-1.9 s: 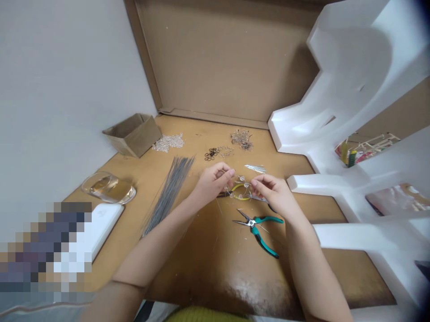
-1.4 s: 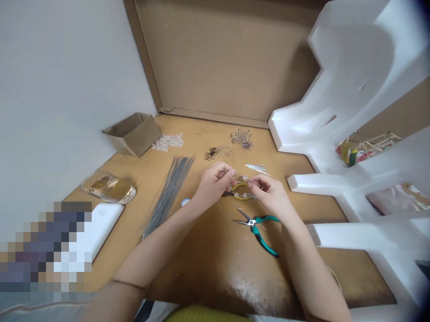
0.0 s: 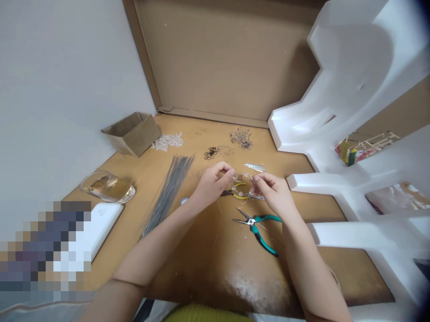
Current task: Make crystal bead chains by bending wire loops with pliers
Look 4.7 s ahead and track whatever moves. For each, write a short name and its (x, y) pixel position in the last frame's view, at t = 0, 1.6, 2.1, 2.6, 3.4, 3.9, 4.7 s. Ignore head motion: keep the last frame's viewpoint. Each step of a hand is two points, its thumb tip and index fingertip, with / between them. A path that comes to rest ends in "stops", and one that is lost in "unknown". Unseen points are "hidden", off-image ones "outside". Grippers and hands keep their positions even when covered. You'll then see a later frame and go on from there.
crystal bead chain: (242, 183) (205, 184) (220, 215) stops
left hand: (235, 171)/(233, 176) (201, 164)/(200, 171) (229, 199)/(226, 203) (224, 197)/(223, 199) (232, 180)/(230, 177) (228, 182)/(230, 180) (234, 190)/(233, 191)
right hand: (253, 176)/(251, 184) (257, 169)/(259, 163) (260, 172)/(262, 167) (258, 171)/(259, 167) (234, 194)/(237, 192) (243, 190)/(242, 191) (236, 193)/(237, 194)

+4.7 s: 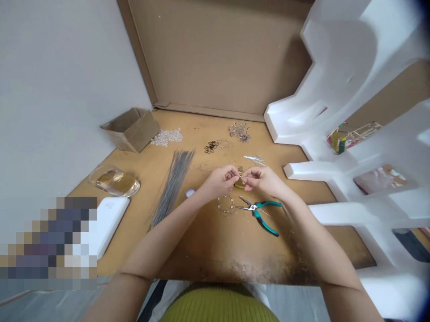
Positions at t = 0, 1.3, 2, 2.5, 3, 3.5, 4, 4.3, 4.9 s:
teal-handled needle-nose pliers: (259, 212) (259, 212) (259, 212) (259, 212) (260, 211) (278, 201) (285, 189) stops
thin metal pin: (241, 177) (244, 178) (244, 181) (243, 181) (245, 184) stops
left hand: (238, 178)/(237, 179) (245, 178)/(240, 179) (247, 181)/(241, 184) (243, 181)/(240, 185) (246, 184)/(240, 186) (242, 180)/(238, 182) stops
right hand: (241, 180)/(241, 181) (248, 180)/(248, 178) (246, 184)/(246, 183) (263, 210)/(259, 192) (271, 222)/(262, 206) (280, 212)/(274, 205) (291, 190)/(285, 177) (292, 185)/(281, 175) (293, 188)/(285, 178)

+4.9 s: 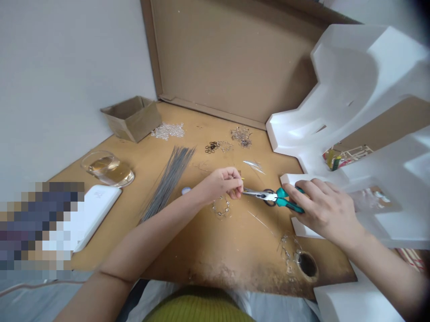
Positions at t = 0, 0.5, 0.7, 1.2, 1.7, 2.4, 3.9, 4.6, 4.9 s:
teal-handled needle-nose pliers: (282, 198) (289, 199) (291, 199) (291, 199) (278, 196) (272, 194) (254, 222) stops
thin metal pin: (243, 191) (250, 191) (245, 188) (242, 187) (239, 190) (238, 192) (241, 180) (242, 191) (244, 187)
left hand: (244, 184)/(239, 186) (250, 191)/(246, 191) (246, 188)/(242, 188) (243, 181)/(236, 181) (243, 183)/(236, 184) (241, 183)/(235, 186) (241, 183)/(237, 183) (240, 191)/(238, 194) (239, 184)/(235, 186)
right hand: (293, 198)/(285, 188) (305, 207)/(290, 193) (308, 205)/(295, 192) (302, 203)/(298, 187) (299, 195)/(280, 186) (296, 193)/(275, 185) (255, 229)/(258, 216) (241, 193)/(240, 191) (248, 187)/(246, 188)

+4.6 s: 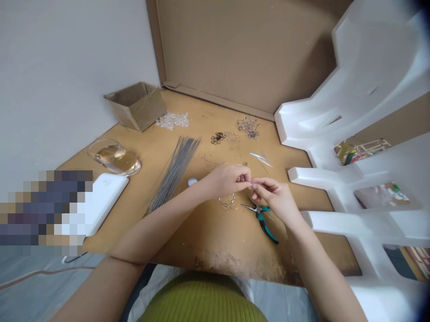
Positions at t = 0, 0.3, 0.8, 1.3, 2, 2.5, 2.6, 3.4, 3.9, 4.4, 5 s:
crystal bead chain: (227, 201) (227, 201) (227, 201) (236, 188) (242, 187) (250, 189) stops
thin metal pin: (251, 183) (254, 179) (255, 173) (256, 175) (247, 177) hidden hidden hidden hidden hidden hidden
left hand: (249, 184)/(247, 186) (248, 176)/(244, 178) (228, 185)/(229, 188) (239, 177)/(237, 180) (245, 172)/(240, 177) (251, 176)/(246, 182) (251, 178)/(246, 182) (247, 179)/(243, 182) stops
right hand: (250, 185)/(248, 183) (258, 179)/(255, 181) (258, 173)/(256, 174) (260, 173)/(257, 176) (249, 178)/(248, 181) (257, 174)/(255, 178) (257, 174)/(255, 178) (256, 179)/(254, 180) stops

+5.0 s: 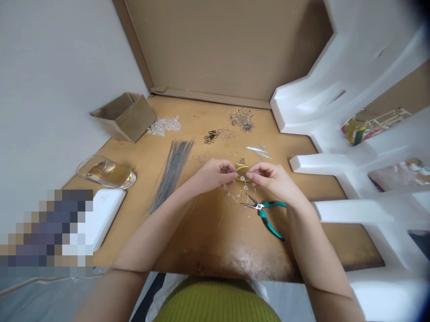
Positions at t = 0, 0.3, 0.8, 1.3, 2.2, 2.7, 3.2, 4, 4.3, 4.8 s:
left hand: (241, 176)/(235, 179) (239, 171)/(233, 173) (240, 171)/(234, 172) (240, 166)/(234, 173) (241, 166)/(234, 172) stops

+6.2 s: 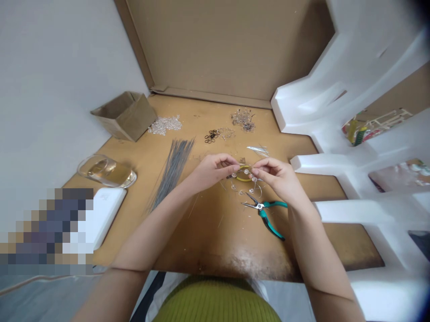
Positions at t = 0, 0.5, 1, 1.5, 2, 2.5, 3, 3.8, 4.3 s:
crystal bead chain: (247, 182) (246, 182) (246, 182) (244, 191) (243, 188) (240, 181) (240, 179) (239, 179) (237, 176)
left hand: (241, 168)/(238, 169) (244, 172)/(240, 174) (245, 171)/(240, 174) (249, 179)/(245, 181) (245, 172)/(242, 178) (242, 164)/(240, 171) (239, 161)/(239, 167) (240, 161)/(242, 168) (235, 158)/(238, 166)
right hand: (252, 171)/(253, 170) (250, 173)/(251, 172) (250, 173)/(251, 172) (245, 175)/(246, 174) (245, 176)/(246, 168) (245, 177)/(247, 168) (247, 177)/(246, 174) (242, 174)/(243, 173) (267, 222)/(265, 199)

